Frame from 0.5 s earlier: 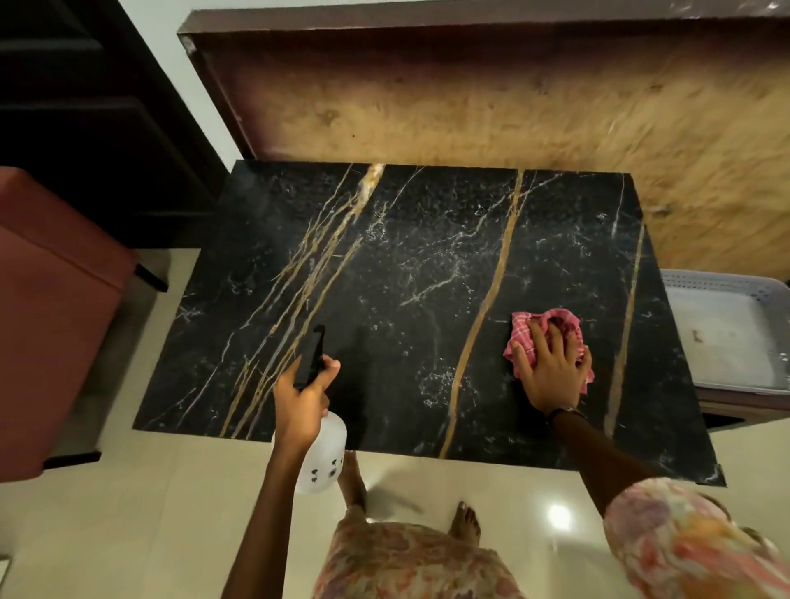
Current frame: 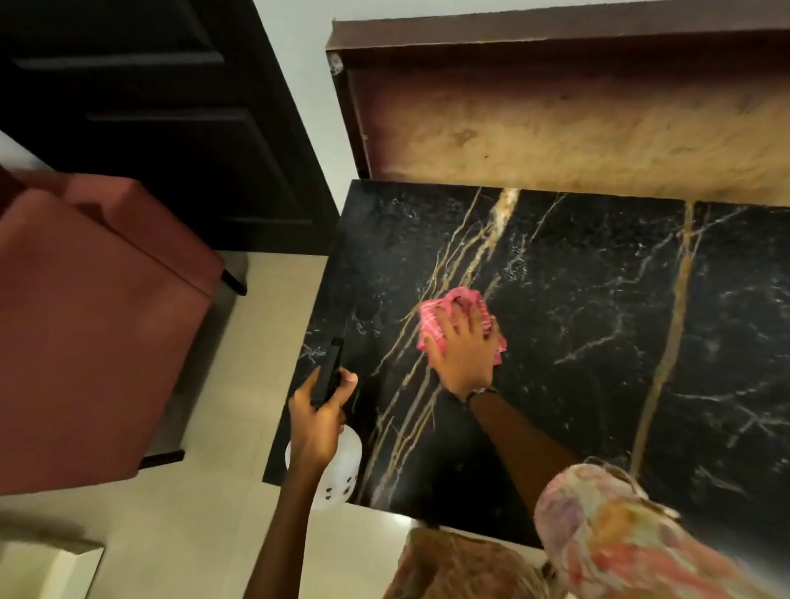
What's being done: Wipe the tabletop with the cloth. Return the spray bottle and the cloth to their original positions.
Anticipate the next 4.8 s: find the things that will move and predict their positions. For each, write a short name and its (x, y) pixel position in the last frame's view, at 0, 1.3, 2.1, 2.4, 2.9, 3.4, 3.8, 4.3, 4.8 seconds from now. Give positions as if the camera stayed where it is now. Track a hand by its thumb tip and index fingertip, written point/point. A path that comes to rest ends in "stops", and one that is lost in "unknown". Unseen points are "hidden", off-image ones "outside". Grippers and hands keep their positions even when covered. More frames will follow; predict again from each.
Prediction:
pink checked cloth: (460, 324) (390, 394) (403, 442) (405, 450) (412, 450) (425, 450) stops
white spray bottle with black trigger: (331, 445) (300, 435) (316, 436) (316, 440) (315, 449) (322, 442) (416, 426) outside outside
left hand: (351, 379)/(353, 376) (322, 374)/(323, 373) (327, 389)/(324, 378) (328, 404)/(317, 383) (336, 434)/(300, 390) (329, 446)/(307, 428) (436, 436)/(406, 407) outside outside
right hand: (427, 342)/(442, 311) (354, 423)/(368, 393) (395, 454)/(406, 404) (420, 459)/(413, 421) (428, 457)/(422, 429) (327, 474)/(330, 407) (411, 467)/(421, 388) (737, 543)/outside outside

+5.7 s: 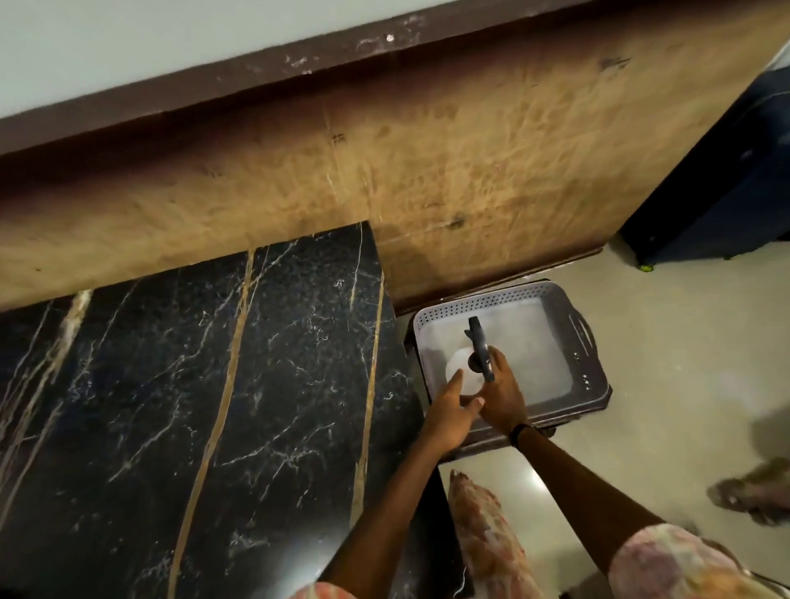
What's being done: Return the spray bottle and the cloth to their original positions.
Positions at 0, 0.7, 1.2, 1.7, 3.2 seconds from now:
pink checked cloth: outside outside outside outside (345, 425)
left hand: (485, 395)/(463, 365) (477, 382)/(452, 358) (340, 441)/(341, 422) outside (327, 421)/(326, 407)
right hand: (457, 399)/(475, 355) (462, 391)/(473, 355) (385, 431)/(378, 426) (11, 597)/(12, 595) (352, 415)/(352, 394)

